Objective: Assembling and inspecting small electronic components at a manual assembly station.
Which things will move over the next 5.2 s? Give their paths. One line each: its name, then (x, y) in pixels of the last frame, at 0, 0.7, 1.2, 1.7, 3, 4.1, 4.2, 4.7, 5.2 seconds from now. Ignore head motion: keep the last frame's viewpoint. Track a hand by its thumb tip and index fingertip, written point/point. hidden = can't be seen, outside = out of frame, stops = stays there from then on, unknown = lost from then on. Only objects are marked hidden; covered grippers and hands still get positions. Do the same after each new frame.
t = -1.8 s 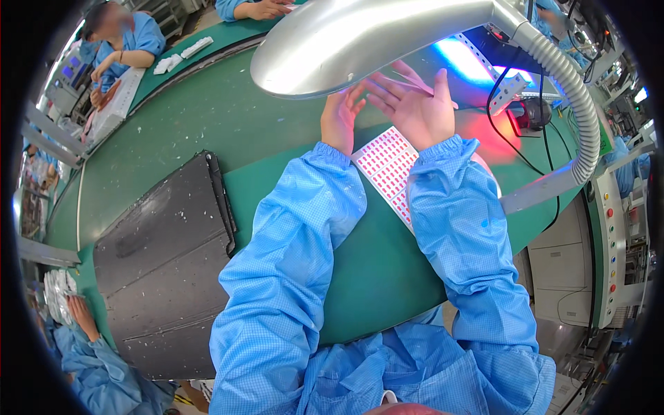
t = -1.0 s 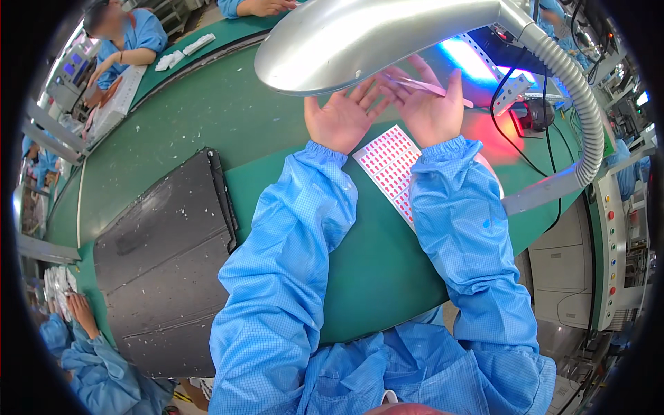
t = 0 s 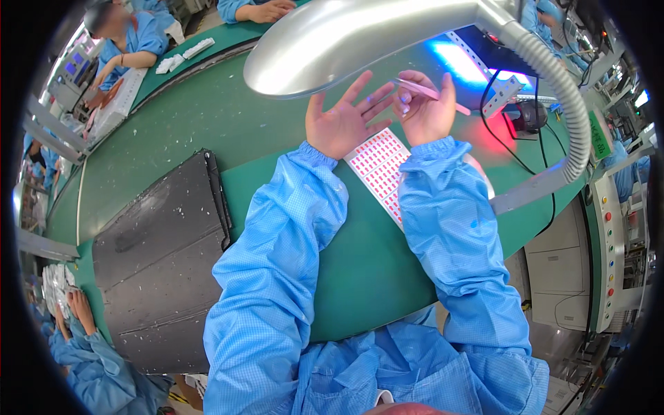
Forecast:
pink tweezers: (430, 93) (372, 230) (332, 308) stops
left hand: (313, 85)/(369, 76) (283, 232)/(373, 220) outside/(328, 384) outside/(336, 374) outside/(342, 366) outside outside (324, 413)/(350, 408) (332, 409)/(356, 404)
right hand: (445, 74)/(401, 73) (355, 189)/(350, 179) (333, 232)/(317, 221) outside/(353, 402) (350, 403)/(336, 391) outside outside outside (348, 407)/outside

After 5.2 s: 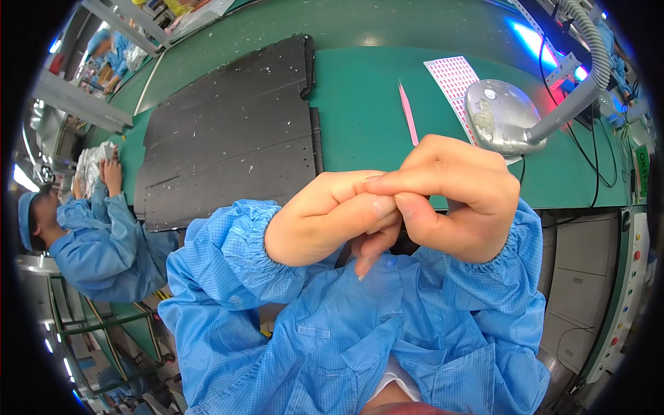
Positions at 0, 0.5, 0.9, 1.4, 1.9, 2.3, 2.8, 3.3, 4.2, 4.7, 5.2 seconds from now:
left hand: (383, 196)/(407, 217) (388, 192)/(413, 210) (392, 212)/(396, 220) (386, 210)/(392, 208) (385, 203)/(381, 204) (384, 199)/(379, 197) (391, 149)/(386, 150) (394, 93)/(396, 102) (386, 99)/(389, 108) (387, 98)/(383, 111) (385, 99)/(383, 112)
right hand: (403, 198)/(381, 177) (397, 210)/(380, 178) (394, 218)/(381, 191) (392, 215)/(378, 196) (398, 199)/(385, 191) (388, 201)/(380, 188) (398, 140)/(390, 133) (396, 88)/(391, 87) (389, 98)/(390, 95) (389, 99)/(392, 97) (387, 100)/(390, 101)

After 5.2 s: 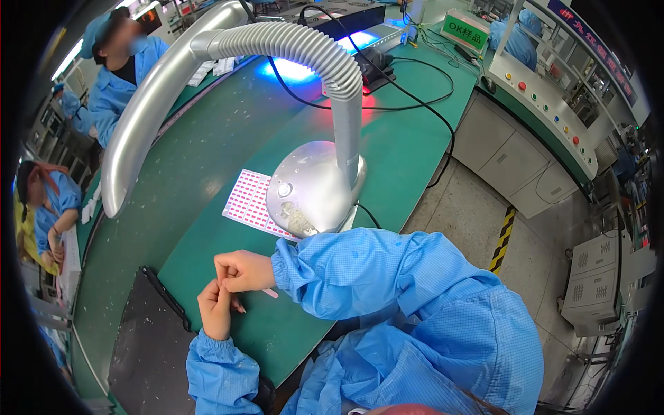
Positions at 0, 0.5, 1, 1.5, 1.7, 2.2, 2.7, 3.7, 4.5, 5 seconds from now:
left hand: (225, 281)/(234, 290) (221, 280)/(231, 287) (233, 282)/(237, 288) (230, 285)/(239, 285) (227, 284)/(237, 288) (229, 287)/(237, 291) (227, 285)/(237, 289) (233, 292)/(239, 299) (243, 292)/(250, 295) (245, 294)/(250, 295)
right hand: (226, 286)/(228, 282) (225, 286)/(222, 282) (231, 281)/(230, 280) (230, 289)/(226, 285) (228, 289)/(226, 285) (232, 291)/(228, 289) (228, 292)/(227, 287) (237, 301)/(235, 293) (243, 297)/(239, 290) (244, 298)/(240, 290)

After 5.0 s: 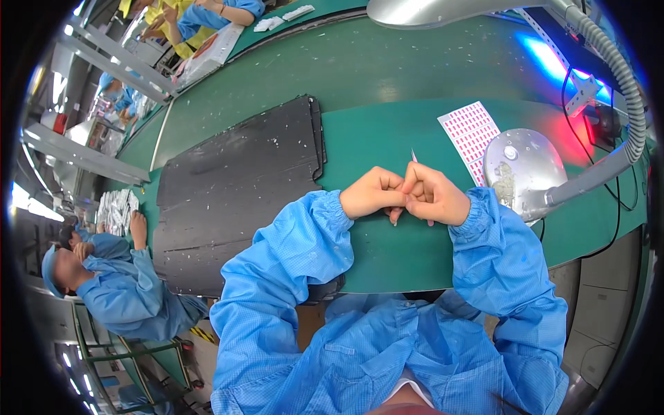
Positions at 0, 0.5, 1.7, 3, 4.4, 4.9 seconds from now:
left hand: (407, 201)/(408, 205) (406, 207)/(406, 211) (394, 177)/(392, 182) (477, 39)/(479, 54) (480, 54)/(478, 63) unknown
right hand: (409, 204)/(412, 195) (408, 202)/(405, 190) (410, 187)/(409, 189) (493, 51)/(488, 36) (488, 55)/(482, 50) (488, 55)/(481, 50)

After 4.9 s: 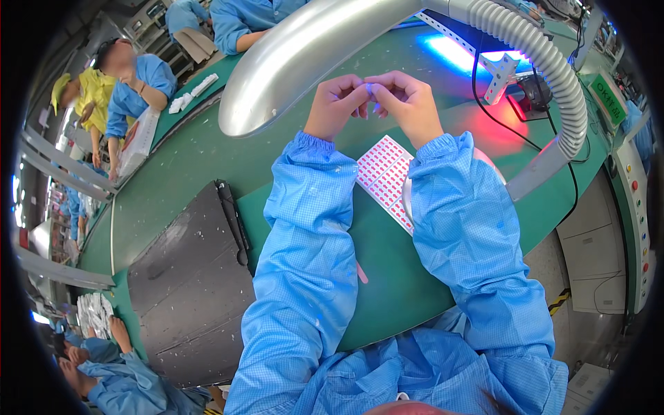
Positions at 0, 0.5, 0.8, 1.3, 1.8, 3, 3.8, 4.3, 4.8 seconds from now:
right hand: (374, 88)/(367, 84) (375, 88)/(367, 85) (380, 86)/(366, 84) (373, 106)/(350, 98) (375, 109)/(352, 97) (390, 98)/(367, 82) (378, 91)/(368, 103) (417, 72)/(391, 72) (431, 70)/(409, 64)

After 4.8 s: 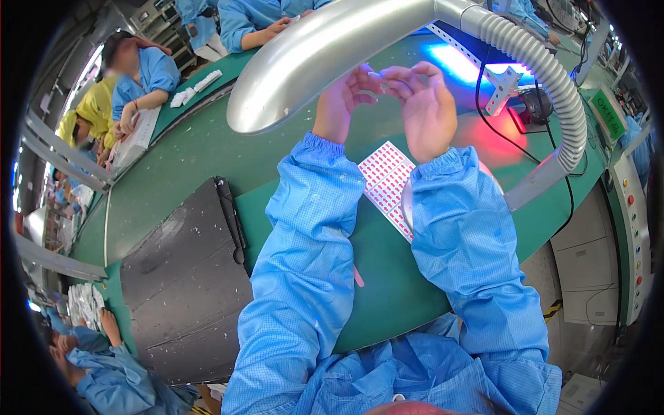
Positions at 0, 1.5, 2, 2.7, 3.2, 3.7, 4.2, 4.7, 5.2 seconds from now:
left hand: (353, 68)/(370, 75) (350, 96)/(352, 92) (346, 98)/(348, 92) (355, 87)/(361, 78) (383, 97)/(396, 87) (384, 104)/(391, 96) (382, 105)/(391, 96) (490, 198)/(500, 188) (540, 362)/(550, 332)
right hand: (439, 80)/(418, 72) (432, 99)/(426, 94) (433, 99)/(425, 94) (432, 96)/(419, 91) (434, 95)/(407, 89) (434, 93)/(402, 87) (435, 90)/(404, 88) (508, 197)/(504, 192) (554, 348)/(565, 306)

